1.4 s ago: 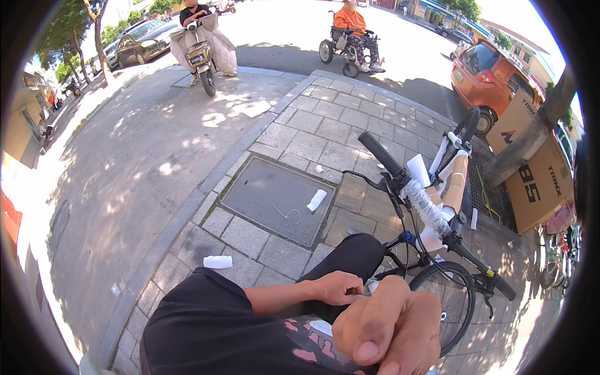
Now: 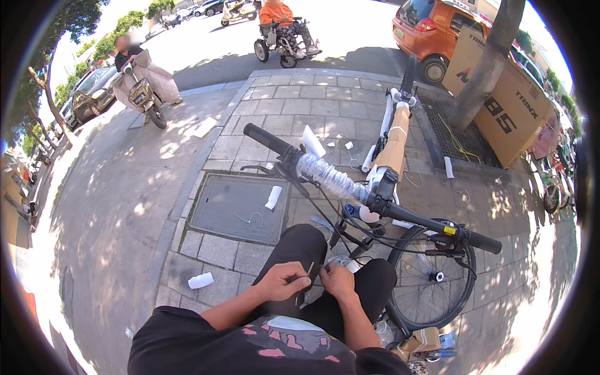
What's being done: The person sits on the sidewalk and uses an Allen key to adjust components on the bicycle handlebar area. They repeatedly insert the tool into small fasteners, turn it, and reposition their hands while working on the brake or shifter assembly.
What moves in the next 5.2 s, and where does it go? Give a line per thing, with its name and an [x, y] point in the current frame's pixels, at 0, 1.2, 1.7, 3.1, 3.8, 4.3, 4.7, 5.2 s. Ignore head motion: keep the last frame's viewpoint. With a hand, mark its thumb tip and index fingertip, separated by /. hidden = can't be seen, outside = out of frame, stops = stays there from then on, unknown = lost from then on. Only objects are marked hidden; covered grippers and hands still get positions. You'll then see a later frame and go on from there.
silver Allen key: [308, 276] [298, 266] [299, 264] [300, 262] [302, 259] [313, 252] [312, 265] [326, 286]
left hand: [309, 282]/[304, 283] [300, 264]/[299, 267] [300, 262]/[300, 267] [300, 260]/[302, 265] [300, 255]/[305, 258] [313, 249]/[315, 255] [311, 259]/[312, 260] [303, 268]/[310, 276]
right hand: [320, 270]/[327, 274] [312, 286]/[315, 284] [308, 287]/[312, 283] [311, 283]/[315, 281] [326, 267]/[326, 270] [316, 278]/[318, 278] [316, 293]/[313, 295] [340, 303]/[343, 303]

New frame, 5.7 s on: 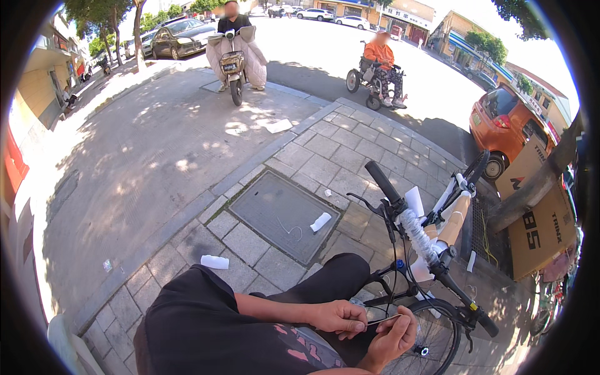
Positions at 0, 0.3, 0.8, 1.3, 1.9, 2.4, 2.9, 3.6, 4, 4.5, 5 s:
silver Allen key: [377, 321] [370, 324] [368, 317] [357, 299] [372, 307] [398, 305] [406, 301] [414, 301] [418, 300] [417, 299] [419, 304]
left hand: [363, 327]/[362, 332] [356, 325]/[352, 333] [354, 306]/[349, 315] [358, 286]/[363, 297] [376, 297]/[377, 310] [403, 300]/[401, 312] [408, 296]/[408, 303] [415, 297]/[414, 304] [410, 300]/[412, 310] [412, 302]/[410, 309] [413, 307]/[414, 315]
right hand: [406, 317]/[402, 308] [392, 322]/[391, 314] [396, 326]/[386, 328] [364, 327]/[354, 332] [368, 329]/[358, 335] [387, 329]/[376, 331] [392, 324]/[384, 326] [398, 322]/[391, 322] [408, 323]/[400, 321] [406, 323]/[392, 318] [411, 331]/[395, 327]

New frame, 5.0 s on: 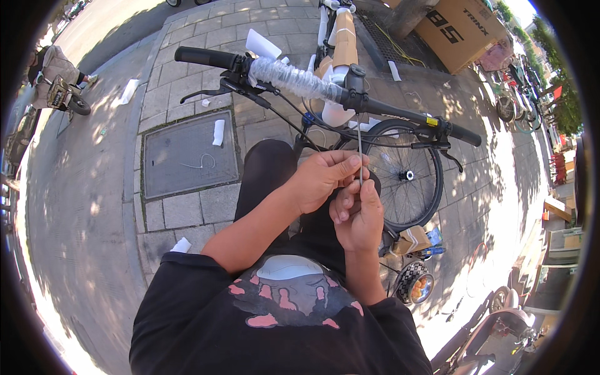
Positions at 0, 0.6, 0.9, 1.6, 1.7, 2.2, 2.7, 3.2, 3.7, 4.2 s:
left hand: [355, 159]/[364, 164] [367, 155]/[368, 164] [369, 152]/[365, 161] [361, 146]/[366, 155] [363, 148]/[370, 155] [365, 152]/[367, 157] [370, 151]/[369, 157] [374, 152]/[373, 158] stops
right hand: [374, 185]/[352, 192] [370, 177]/[346, 187] [369, 170]/[347, 181] [370, 171]/[361, 181] [373, 171]/[362, 182] [363, 172]/[352, 185] [373, 174]/[361, 183] [373, 178]/[375, 180] [365, 178]/[367, 181] [366, 170]/[354, 183]

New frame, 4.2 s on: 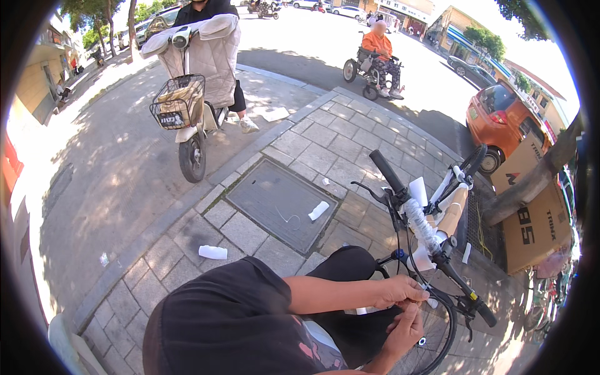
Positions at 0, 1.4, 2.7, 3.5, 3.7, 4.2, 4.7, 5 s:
silver Allen key: [424, 289] [424, 290] [426, 282] [428, 276] [426, 277] [426, 275] stops
left hand: [429, 295]/[421, 300] [429, 295]/[420, 302] [424, 287]/[421, 292] [419, 276]/[427, 283] [417, 280]/[424, 285] [416, 278]/[421, 283] [422, 277]/[422, 284] [423, 276]/[422, 284]
right hand: [415, 306]/[399, 311] [417, 306]/[411, 310] [413, 311]/[400, 310] [421, 302]/[408, 297] [407, 303]/[398, 306] [409, 294]/[397, 299] [420, 294]/[409, 297] [413, 293]/[407, 302]

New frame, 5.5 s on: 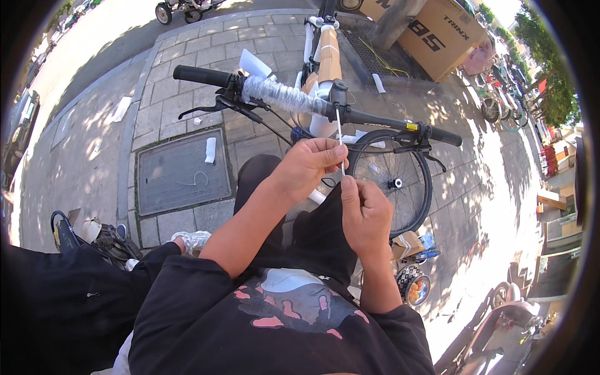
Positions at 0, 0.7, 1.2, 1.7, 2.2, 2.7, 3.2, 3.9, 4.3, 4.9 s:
silver Allen key: [340, 140] [338, 140] [343, 138] [336, 139] [338, 138] [339, 141] [340, 143] [343, 133] [336, 132] [339, 127]
left hand: [339, 148]/[344, 153] [339, 142]/[343, 150] [343, 142]/[345, 150] [334, 142]/[337, 149] [339, 137]/[341, 147] [337, 137]/[340, 148] [343, 137]/[344, 144] [352, 130]/[345, 143] [346, 129]/[339, 134] [347, 125]/[341, 133]
right hand: [342, 183]/[342, 190] [328, 176]/[337, 186] [343, 173]/[332, 190] [328, 179]/[339, 192] [328, 174]/[328, 184] [343, 170]/[329, 187] [338, 181]/[351, 193] [356, 158]/[334, 165] [331, 166]/[348, 172] [331, 159]/[344, 163]

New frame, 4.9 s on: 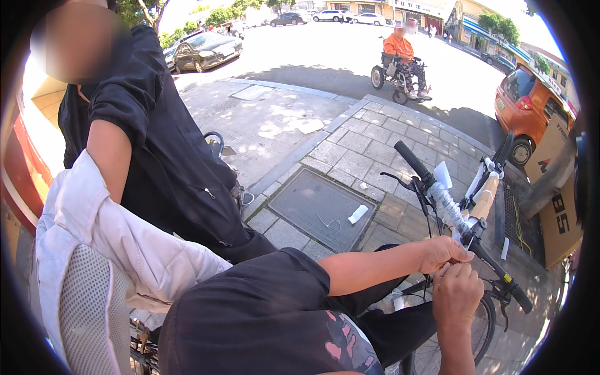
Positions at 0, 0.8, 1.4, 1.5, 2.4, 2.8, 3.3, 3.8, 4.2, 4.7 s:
silver Allen key: [466, 251] [444, 274] [377, 245] [375, 244] [392, 258] [390, 259] [383, 257] [407, 291] [490, 267] [496, 251]
left hand: [471, 255]/[464, 258] [462, 260]/[455, 263] [383, 239]/[378, 246] [384, 237]/[379, 244] [395, 257]/[385, 262] [389, 257]/[381, 261] [384, 255]/[377, 262] [399, 293]/[395, 298] [456, 258]/[461, 242] [470, 259]/[476, 237]
right hand: [449, 268]/[454, 276] [431, 290]/[438, 303] outside outside outside outside outside/[459, 356] [423, 288]/[420, 285] [510, 270]/[504, 266] [513, 248]/[507, 246]

